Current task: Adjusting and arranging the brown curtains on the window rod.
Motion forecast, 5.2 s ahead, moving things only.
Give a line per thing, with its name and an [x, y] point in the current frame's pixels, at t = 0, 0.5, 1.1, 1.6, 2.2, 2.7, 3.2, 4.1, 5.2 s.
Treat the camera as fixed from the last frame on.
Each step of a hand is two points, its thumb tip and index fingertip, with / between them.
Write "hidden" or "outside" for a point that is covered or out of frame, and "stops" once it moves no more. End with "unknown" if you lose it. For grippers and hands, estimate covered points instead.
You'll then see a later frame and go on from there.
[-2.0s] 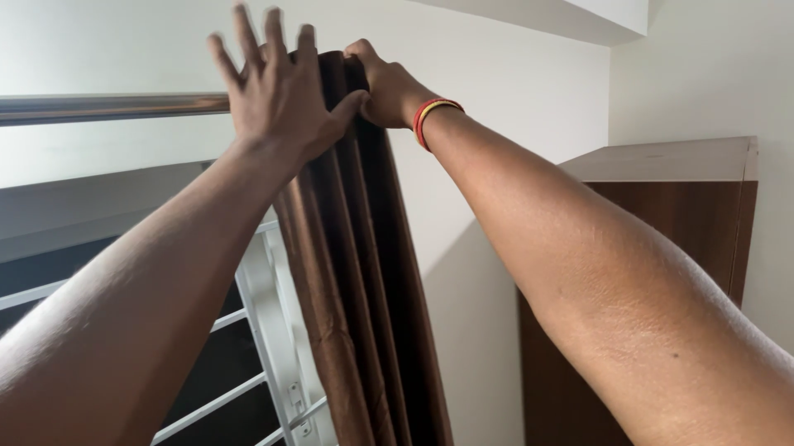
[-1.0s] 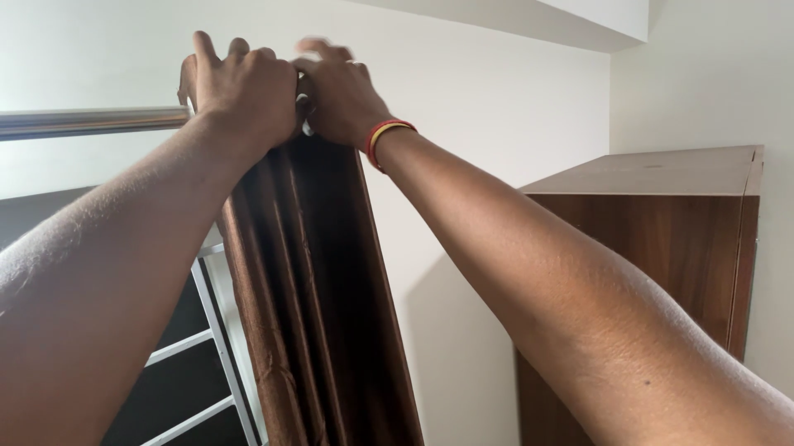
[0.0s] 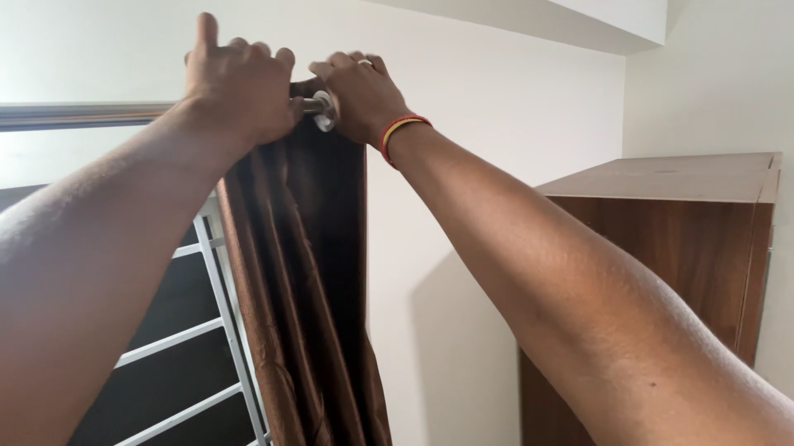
brown eyelet curtain: [305, 266] [316, 264] [321, 263] [315, 266] [313, 268] [311, 262] stops
left hand: [296, 107]/[272, 78] [274, 102]/[271, 69] [282, 97]/[271, 65] [258, 107]/[261, 68] [257, 106]/[258, 100] [320, 127]/[284, 51] [291, 104]/[292, 71] [279, 101]/[278, 46] [261, 95]/[266, 64]
right hand: [320, 103]/[305, 75] [336, 88]/[313, 57] [295, 104]/[288, 68] [282, 79]/[288, 76] [303, 117]/[304, 25] [344, 91]/[327, 59] [346, 103]/[346, 74] [307, 96]/[292, 72] [292, 96]/[285, 53]

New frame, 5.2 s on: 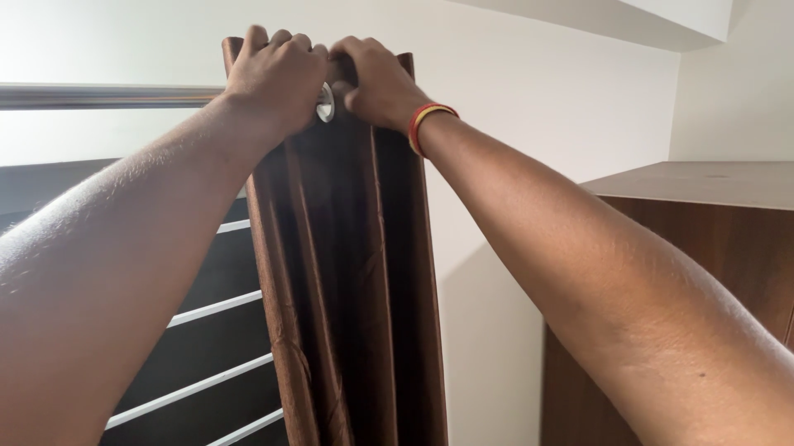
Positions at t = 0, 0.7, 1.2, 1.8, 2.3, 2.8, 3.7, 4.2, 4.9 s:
brown eyelet curtain: [345, 248] [345, 249] [341, 253] [336, 255] [329, 254] [343, 257] [344, 259] [343, 261] [337, 261]
left hand: [306, 90]/[313, 60] [304, 108]/[291, 106] [300, 102]/[299, 96] [291, 96]/[288, 95] [310, 92]/[304, 70] [299, 93]/[312, 59] [264, 89]/[264, 60] [268, 88]/[247, 53] [248, 82]/[239, 45]
right hand: [336, 92]/[332, 50] [330, 89]/[345, 37] [346, 102]/[338, 62] [355, 87]/[357, 64] [360, 92]/[354, 73] [359, 98]/[325, 90] [297, 59]/[304, 61] [281, 87]/[285, 43] [281, 85]/[278, 59]

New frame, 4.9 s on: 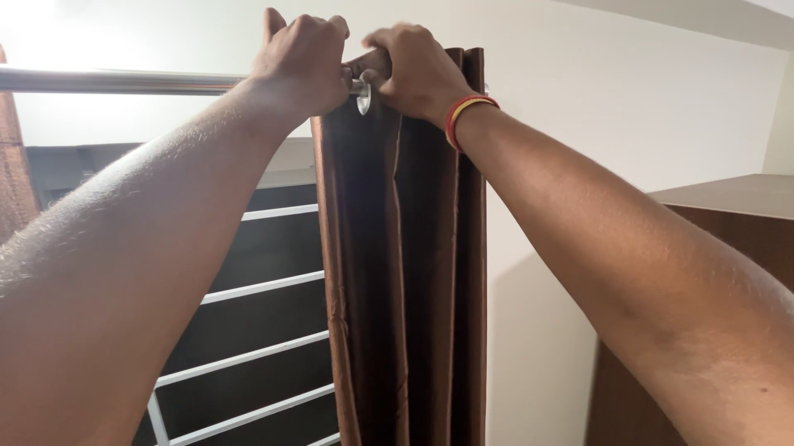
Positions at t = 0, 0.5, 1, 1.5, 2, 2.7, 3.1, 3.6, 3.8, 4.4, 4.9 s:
brown eyelet curtain: [404, 248] [399, 248] [400, 250] [383, 249] [376, 247] [375, 250] [366, 244] [367, 244] [367, 242] [351, 242] [345, 245]
left hand: [339, 74]/[334, 39] [324, 36]/[314, 9] [290, 69]/[284, 16] [260, 58]/[245, 31] [228, 44]/[226, 35] [265, 58]/[237, 12] [257, 55]/[237, 9] [249, 48]/[221, 13] [246, 30]/[224, 16] [237, 49]/[206, 10] [219, 52]/[202, 7]
right hand: [369, 77]/[369, 52] [336, 64]/[322, 18] [297, 63]/[299, 50] [271, 28]/[278, 35] [246, 32]/[255, 33] [269, 18]/[259, 12] [270, 31]/[270, 22] [261, 33]/[252, 27] [269, 48]/[251, 30] [250, 31]/[241, 14] [231, 26]/[227, 15]

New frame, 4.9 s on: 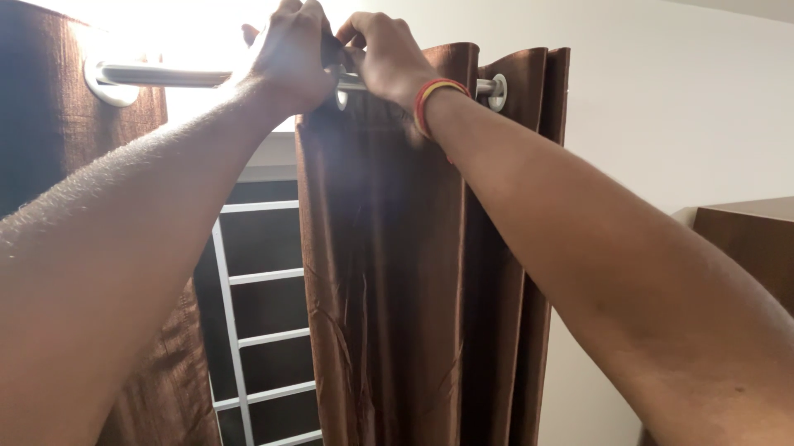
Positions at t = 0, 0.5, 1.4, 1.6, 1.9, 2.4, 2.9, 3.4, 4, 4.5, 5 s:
brown eyelet curtain: [422, 248] [428, 245] [430, 251] [440, 253] [436, 255] [437, 252] [433, 248] [431, 246] [421, 245] stops
left hand: [332, 71]/[323, 34] [330, 60]/[310, 33] [312, 60]/[301, 59] [285, 63]/[288, 57] [269, 65]/[267, 62] [275, 66]/[271, 64] [305, 50]/[273, 49] [305, 49]/[293, 27] [327, 62]/[314, 55] [402, 94]/[390, 53] [434, 98]/[397, 21]
right hand: [344, 49]/[341, 39] [323, 55]/[335, 40] [328, 63]/[316, 29] [318, 58]/[314, 40] [299, 36]/[314, 58] [307, 37]/[325, 66] [327, 34]/[320, 48] [391, 54]/[374, 30] [405, 53]/[401, 53] [408, 55]/[409, 55] [428, 41]/[430, 51]

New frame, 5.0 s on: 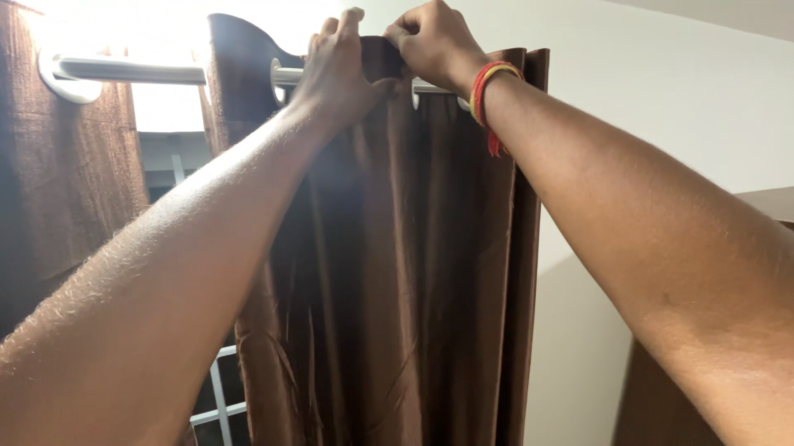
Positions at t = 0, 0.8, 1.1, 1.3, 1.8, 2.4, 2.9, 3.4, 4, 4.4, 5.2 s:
brown eyelet curtain: [382, 242] [374, 243] [372, 249] [376, 253] [368, 245] [362, 238] [359, 234] [351, 238] [344, 248] [355, 251] [364, 240]
left hand: [394, 91]/[354, 9] [372, 86]/[344, 31] [347, 87]/[332, 23] [338, 91]/[325, 23] [381, 78]/[377, 49] [434, 81]/[405, 8] [407, 73]/[402, 30] [379, 72]/[380, 43] [359, 79]/[358, 50] [372, 73]/[353, 55] [377, 79]/[355, 43]
right hand: [386, 31]/[389, 41] [407, 58]/[398, 48] [415, 68]/[455, 71] [411, 71]/[464, 63] [470, 54]/[468, 72] [455, 69]/[461, 40] [466, 70]/[509, 79] [517, 64]/[498, 58] [454, 61]/[453, 62] [457, 53]/[464, 52] [462, 68]/[457, 66]

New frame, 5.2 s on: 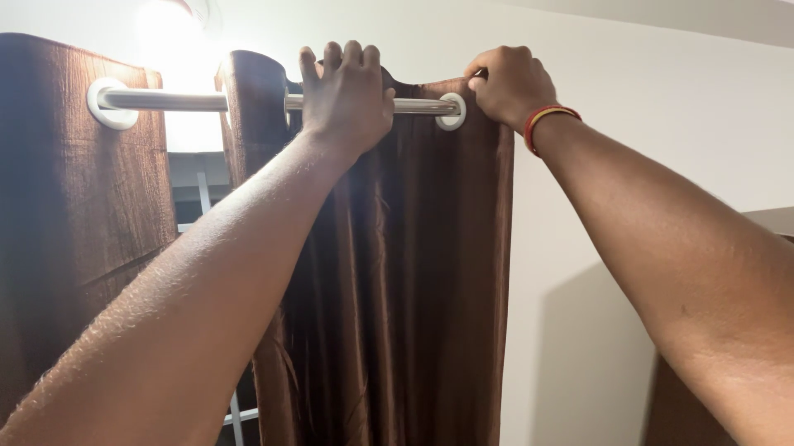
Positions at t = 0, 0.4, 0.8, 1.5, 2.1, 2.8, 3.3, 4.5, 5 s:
brown eyelet curtain: [377, 254] [377, 253] [387, 256] [402, 272] [400, 276] [391, 278] [403, 280] [376, 286] [388, 286]
left hand: [388, 95]/[366, 62] [396, 95]/[378, 54] [352, 87]/[343, 43] [342, 234]/[318, 229] [281, 204]/[272, 181] [227, 153]/[217, 148] [259, 149]/[261, 169] [196, 146]/[178, 151] [231, 100]/[200, 42]
right hand: [473, 81]/[468, 79] [427, 88]/[420, 57] [393, 75]/[416, 66] [392, 198]/[412, 201] [353, 153]/[371, 134] [330, 136]/[348, 121] [319, 133]/[336, 121] [313, 137]/[333, 125] [304, 121]/[318, 65]

